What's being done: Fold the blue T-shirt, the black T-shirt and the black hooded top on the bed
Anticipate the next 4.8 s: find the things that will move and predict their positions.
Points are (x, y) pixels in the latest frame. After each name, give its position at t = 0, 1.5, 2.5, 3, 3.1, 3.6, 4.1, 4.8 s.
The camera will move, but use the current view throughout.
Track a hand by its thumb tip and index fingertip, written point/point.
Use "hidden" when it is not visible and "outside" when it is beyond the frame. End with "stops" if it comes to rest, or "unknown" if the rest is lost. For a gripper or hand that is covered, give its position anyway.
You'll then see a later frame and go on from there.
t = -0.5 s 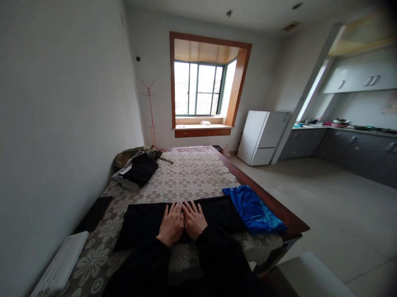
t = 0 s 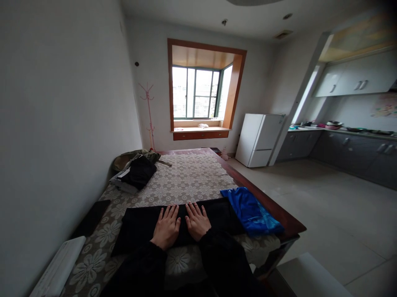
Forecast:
plain black T-shirt: (181, 224) (181, 224) (181, 224) (181, 224) (181, 224) (181, 224) (181, 224) (170, 224)
left hand: (178, 220)/(179, 208) (146, 218)/(143, 209) (144, 225)/(145, 218) unknown
right hand: (187, 217)/(185, 205) (212, 216)/(212, 203) (211, 214)/(211, 203) (211, 214)/(212, 203) (211, 214)/(212, 203) (214, 213)/(213, 205) (215, 214)/(213, 209) (225, 217)/(213, 205)

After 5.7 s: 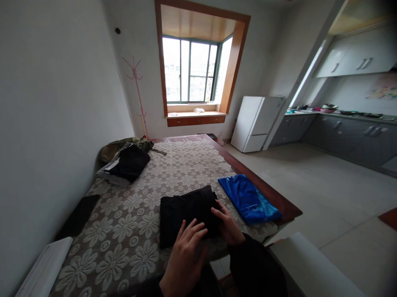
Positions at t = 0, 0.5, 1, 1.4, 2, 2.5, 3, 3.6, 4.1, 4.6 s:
plain black T-shirt: (189, 213) (192, 215) (192, 217) (192, 218) (214, 266) (215, 247) (229, 206) (249, 197) (253, 199) (244, 198)
left hand: (203, 249)/(211, 233) (182, 229)/(185, 214) (170, 224)/(160, 209) (171, 216)/(172, 211) (189, 268)/(195, 277) (181, 218)/(186, 216) (178, 221)/(181, 217) (179, 224)/(182, 219) stops
right hand: (214, 209)/(211, 202) (211, 211)/(212, 189) (215, 215)/(218, 200) (216, 219)/(218, 198) (227, 283)/(219, 256) (243, 266)/(233, 247) (239, 195)/(236, 191) (259, 203)/(258, 200) (261, 208)/(267, 202) (285, 202)/(283, 196)

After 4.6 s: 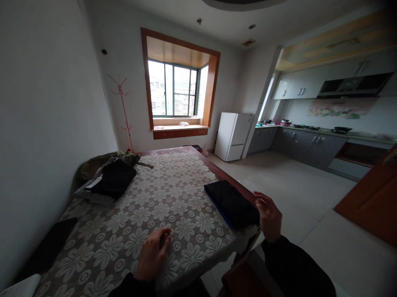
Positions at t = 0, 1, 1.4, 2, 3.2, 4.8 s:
black hooded top with red logo: (115, 178) (115, 178) (115, 178) (115, 178) (115, 178) (141, 261)
left hand: (168, 237)/(171, 232) (169, 238)/(171, 233) (169, 238)/(171, 233) (169, 239)/(171, 234) (162, 224)/(163, 215) outside/(140, 293)
right hand: (257, 201)/(256, 196) (210, 192)/(207, 187) (209, 196)/(207, 186) unknown

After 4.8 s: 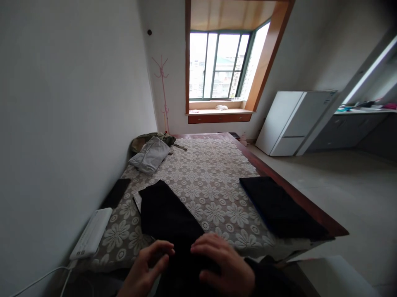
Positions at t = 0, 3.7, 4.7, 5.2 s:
black hooded top with red logo: (174, 227) (218, 254) (193, 221) (192, 225)
left hand: (167, 258)/(172, 250) (133, 184)/(134, 176) (149, 229)/(154, 216) (142, 221)/(145, 212)
right hand: (200, 265)/(191, 244) (332, 191)/(310, 189) (242, 221)/(241, 205) (244, 229)/(236, 221)

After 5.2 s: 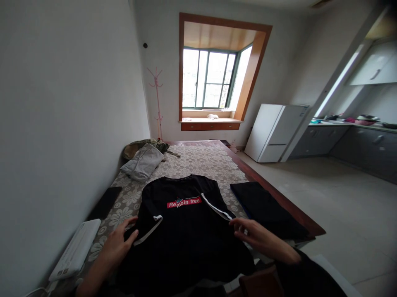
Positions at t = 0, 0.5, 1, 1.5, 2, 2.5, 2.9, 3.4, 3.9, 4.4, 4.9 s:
black hooded top with red logo: (186, 231) (187, 228) (187, 228) (188, 224) (187, 225) (188, 224) (188, 225) (188, 220) (188, 219) (187, 219) (187, 214)
left hand: (135, 229)/(138, 220) (147, 194)/(150, 191) (150, 187)/(152, 188) (148, 180)/(148, 184) (149, 182)/(150, 183) (152, 179)/(150, 180) (154, 180)/(152, 180) (164, 187)/(161, 189) (165, 189)/(162, 193) (162, 189)/(159, 189) (157, 188)/(150, 191)
right hand: (236, 232)/(229, 225) (216, 185)/(213, 185) (216, 181)/(214, 182) (213, 179)/(216, 182) (210, 178)/(212, 178) (210, 174)/(210, 174) (209, 177)/(212, 178) (209, 185)/(211, 185) (208, 183)/(209, 185) (204, 184)/(208, 185) (206, 181)/(211, 183)

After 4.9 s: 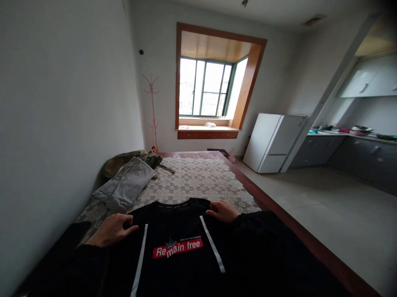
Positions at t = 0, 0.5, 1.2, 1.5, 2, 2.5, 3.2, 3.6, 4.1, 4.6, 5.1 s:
black hooded top with red logo: (181, 271) (180, 264) (180, 261) (180, 261) (181, 263) (181, 279) outside outside outside outside (179, 295)
left hand: (138, 227)/(128, 232) (140, 226)/(136, 229) (146, 225)/(145, 224) (147, 226)/(147, 229) (150, 227)/(152, 210) (145, 228)/(146, 213) outside outside outside outside (146, 266)/(145, 241)
right hand: (207, 212)/(213, 214) (207, 215)/(213, 213) (204, 216)/(205, 215) (203, 216)/(204, 217) (199, 217)/(196, 203) (204, 220)/(199, 205) (254, 283)/(254, 284) (262, 287)/(256, 283) (264, 293)/(253, 285) (260, 292)/(245, 286) (214, 249)/(207, 230)

